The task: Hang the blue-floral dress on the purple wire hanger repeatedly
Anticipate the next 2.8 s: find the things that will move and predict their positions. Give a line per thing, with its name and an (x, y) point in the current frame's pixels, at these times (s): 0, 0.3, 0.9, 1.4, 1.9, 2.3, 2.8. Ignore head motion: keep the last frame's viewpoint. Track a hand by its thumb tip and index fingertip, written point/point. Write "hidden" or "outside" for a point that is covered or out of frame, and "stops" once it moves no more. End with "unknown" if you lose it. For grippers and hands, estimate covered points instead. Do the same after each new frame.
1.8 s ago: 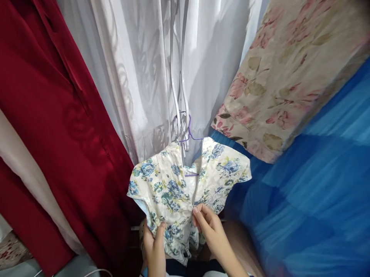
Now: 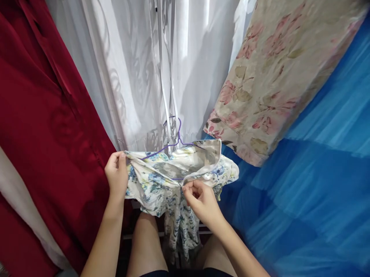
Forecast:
white dress with blue floral print: (176, 191) (190, 203) (203, 212) (229, 240) (193, 236) (173, 203) (171, 203)
left hand: (125, 155)/(127, 155) (150, 182)/(150, 188) (200, 200)/(209, 185) (215, 242)/(227, 225) unknown
right hand: (182, 187)/(185, 194) (193, 197)/(195, 202) (207, 211)/(202, 211) (219, 234)/(216, 236) (211, 216)/(212, 222) (194, 172)/(192, 164) (191, 178)/(194, 186)

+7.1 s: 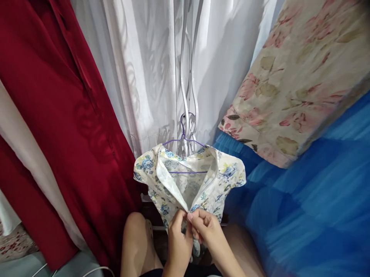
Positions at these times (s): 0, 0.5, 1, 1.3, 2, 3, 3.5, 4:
white dress with blue floral print: (186, 196) (187, 193) (188, 198) (180, 191) (207, 203) (200, 203) (186, 192) (197, 193)
left hand: (191, 221)/(193, 221) (194, 228)/(198, 230) (188, 161)/(189, 162) (134, 151)/(136, 151) (199, 201)/(202, 201) (174, 193)/(173, 192) (141, 148)/(146, 147) (160, 148)/(160, 146)
right hand: (189, 209)/(195, 225) (191, 150)/(191, 159) (190, 164)/(195, 173) (187, 186)/(192, 194) (196, 225)/(191, 211) (207, 154)/(205, 150) (207, 154)/(204, 154) (240, 164)/(222, 170)

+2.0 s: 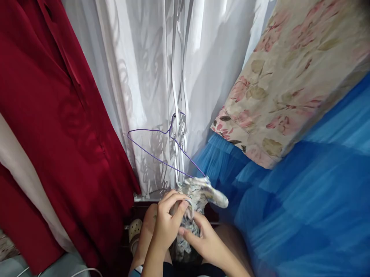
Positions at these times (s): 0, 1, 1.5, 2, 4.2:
white dress with blue floral print: (194, 204) (187, 203) (174, 192) (184, 194) (178, 203)
left hand: (185, 202)/(188, 202) (161, 193)/(162, 192) (131, 148)/(137, 147) (150, 148)/(151, 146) (151, 199)/(153, 191)
right hand: (182, 225)/(179, 211) (195, 155)/(194, 151) (196, 155)/(193, 155) (227, 165)/(210, 171) (225, 185)/(217, 158)

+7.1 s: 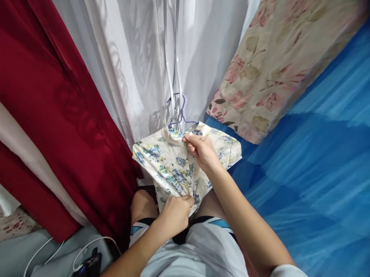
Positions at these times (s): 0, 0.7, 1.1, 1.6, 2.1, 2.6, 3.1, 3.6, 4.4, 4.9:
white dress with blue floral print: (185, 169) (183, 173) (183, 169) (189, 174) (191, 177) (192, 180) (197, 186) (212, 208) (199, 214) (174, 178)
left hand: (186, 210)/(193, 210) (181, 137)/(183, 140) (152, 124)/(154, 126) (147, 153)/(147, 156) (159, 166)/(161, 164) (176, 176)/(181, 179) (192, 172)/(200, 169) (200, 217)/(197, 213) (146, 200)/(140, 203) (137, 146)/(136, 146)
right hand: (187, 135)/(186, 142) (185, 145)/(190, 153) (181, 156)/(188, 164) (189, 167)/(193, 176) (213, 174)/(212, 181) (196, 183)/(190, 174) (190, 199)/(189, 199) (230, 198)/(225, 193) (226, 193)/(225, 191) (200, 151)/(192, 149)

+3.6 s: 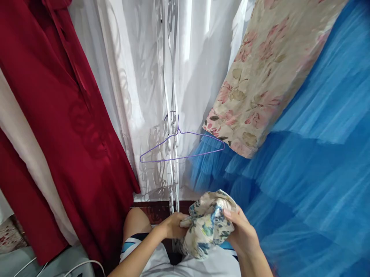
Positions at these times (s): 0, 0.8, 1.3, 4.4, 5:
white dress with blue floral print: (207, 222) (192, 226) (170, 189) hidden hidden
left hand: (196, 234)/(193, 229) (141, 211)/(135, 214) (137, 157)/(135, 157) unknown
right hand: (222, 209)/(218, 205) (218, 205)/(218, 203) (195, 163)/(188, 161) (251, 262)/(210, 214) (204, 238)/(189, 233)

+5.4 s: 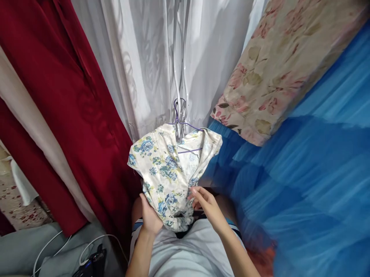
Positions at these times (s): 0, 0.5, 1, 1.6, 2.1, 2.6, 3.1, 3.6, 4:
white dress with blue floral print: (172, 177) (174, 178) (176, 172) (180, 168) (179, 173) (178, 165) (190, 169) (187, 197) (199, 211)
left hand: (155, 191)/(164, 182) (170, 205)/(167, 191) (180, 194)/(179, 192) (184, 199)/(186, 199) (179, 137)/(181, 137) (131, 132)/(134, 134) (153, 159)/(154, 161) (180, 169)/(184, 174) (195, 197)/(196, 193)
right hand: (193, 190)/(190, 192) (182, 187)/(186, 196) (183, 193)/(187, 199) (183, 133)/(182, 137) (181, 141)/(185, 146) (178, 158)/(181, 162) (191, 170)/(192, 176) (191, 191)/(192, 183) (198, 185)/(196, 188)

